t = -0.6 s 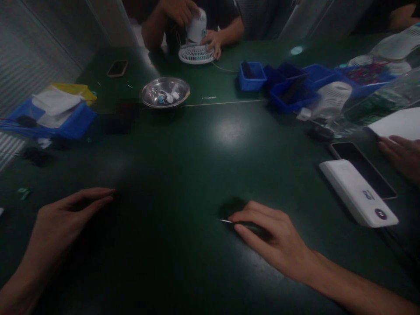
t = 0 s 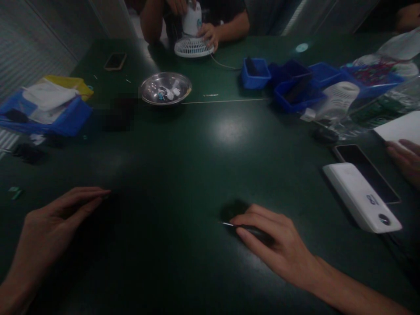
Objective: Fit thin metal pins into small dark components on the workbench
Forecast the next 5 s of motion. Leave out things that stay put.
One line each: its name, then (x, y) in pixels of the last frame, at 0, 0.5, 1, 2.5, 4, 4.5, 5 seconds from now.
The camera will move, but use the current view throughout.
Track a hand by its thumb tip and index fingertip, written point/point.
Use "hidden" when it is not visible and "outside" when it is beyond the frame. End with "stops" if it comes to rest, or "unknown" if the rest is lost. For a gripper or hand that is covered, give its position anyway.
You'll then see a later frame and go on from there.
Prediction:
small black-handled screwdriver: (251, 231) (251, 227) (250, 233) (237, 254) (234, 265) (235, 274) (234, 276)
small black component with green circuit board: (114, 194) (126, 190) (125, 191) (197, 237) (200, 244) stops
left hand: (101, 200)/(103, 192) (119, 198)/(118, 188) (115, 208)/(118, 193) (199, 250)/(208, 245) (205, 260)/(211, 248) (201, 257)/(210, 247) (201, 259)/(208, 251)
right hand: (243, 233)/(232, 227) (244, 228)/(232, 224) (242, 236)/(232, 229) (232, 261)/(221, 247) (224, 272)/(212, 254) (225, 279)/(212, 265) (226, 280)/(212, 264)

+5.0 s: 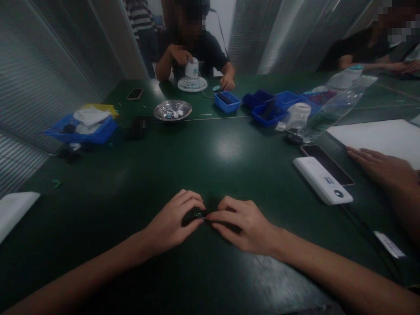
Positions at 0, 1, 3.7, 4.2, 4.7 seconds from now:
small black-handled screwdriver: (223, 224) (221, 218) hidden hidden (229, 205)
small black component with green circuit board: (198, 214) (196, 211) (99, 171) (104, 168) (106, 168)
left hand: (200, 220)/(205, 214) (197, 216)/(203, 212) (91, 169)/(84, 168) (99, 169)/(92, 168) (102, 168)/(99, 169)
right hand: (217, 226)/(208, 218) (215, 221)/(206, 214) (350, 165)/(359, 154) (259, 242)/(253, 230) (231, 206)/(235, 208)

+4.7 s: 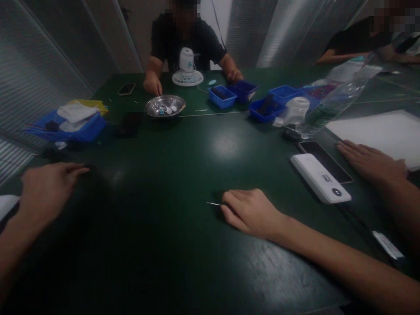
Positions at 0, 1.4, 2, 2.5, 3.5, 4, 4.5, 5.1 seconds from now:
small black-handled screwdriver: (222, 207) (224, 214) (222, 222) (221, 225) (227, 222) (230, 214) stops
small black component with green circuit board: (91, 169) (195, 216) (192, 219) (193, 223) (189, 222) (142, 182) (99, 173) (98, 173)
left hand: (85, 169)/(84, 169) (190, 224)/(195, 218) (187, 225)/(194, 217) (188, 226)/(196, 222) (185, 233)/(194, 225) (134, 193)/(142, 182) (86, 176)/(94, 165) (83, 174)/(82, 171)
right hand: (223, 208)/(228, 209) (222, 222)/(220, 210) (219, 231)/(216, 222) (218, 233)/(214, 225) (221, 229)/(219, 222) (226, 219)/(223, 212) (224, 220)/(221, 213) (223, 221)/(220, 215)

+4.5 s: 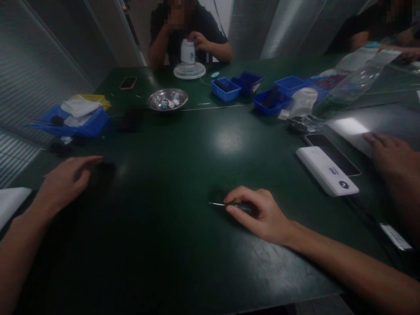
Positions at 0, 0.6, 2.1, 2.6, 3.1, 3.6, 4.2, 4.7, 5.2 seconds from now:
small black-handled screwdriver: (234, 207) (234, 207) (234, 211) (231, 209) (230, 209) (230, 211) (229, 210) (229, 211) (218, 202)
small black component with green circuit board: (105, 166) (104, 167) (106, 167) (107, 167) (106, 168) (103, 169) (106, 169) (106, 168) (160, 193)
left hand: (93, 169)/(100, 159) (90, 167)/(89, 165) (102, 172)/(103, 165) (102, 170)/(103, 166) (98, 170)/(101, 166) (94, 169)/(94, 163) (103, 171)/(102, 166) (102, 170)/(103, 165) (152, 202)/(160, 194)
right hand: (230, 211)/(227, 204) (229, 212)/(225, 206) (228, 214)/(226, 208) (226, 213)/(224, 208) (225, 214)/(223, 209) (225, 215)/(222, 209) (225, 215)/(222, 209) (224, 215)/(222, 210) (213, 210)/(210, 201)

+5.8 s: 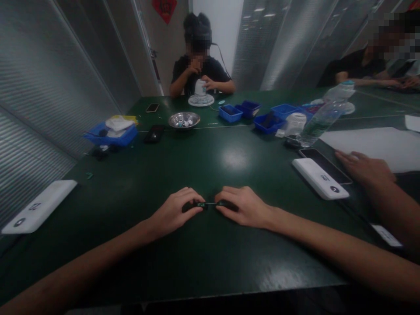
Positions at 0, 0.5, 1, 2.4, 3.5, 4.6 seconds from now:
small black component with green circuit board: (201, 205) (203, 208) (201, 206) (150, 168) (137, 164) (138, 163)
left hand: (200, 210)/(205, 205) (204, 214)/(207, 209) (202, 214)/(208, 207) (148, 171)/(152, 166) (132, 165)/(129, 163) (137, 164)/(135, 163)

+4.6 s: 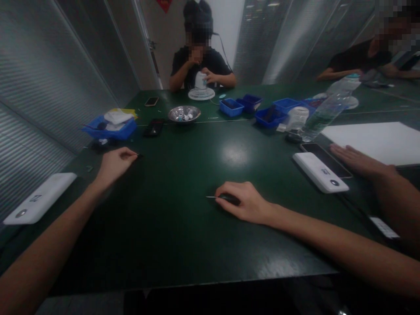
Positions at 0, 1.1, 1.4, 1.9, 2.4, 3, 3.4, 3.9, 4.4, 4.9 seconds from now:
small black component with green circuit board: (138, 157) (200, 199) (202, 201) (203, 202) (157, 163) (135, 157) stops
left hand: (137, 157)/(135, 156) (200, 205)/(207, 196) (201, 207)/(210, 197) (201, 210)/(209, 199) (154, 166)/(156, 162) (124, 159)/(120, 158) (130, 155)/(127, 151) (136, 156)/(133, 152) stops

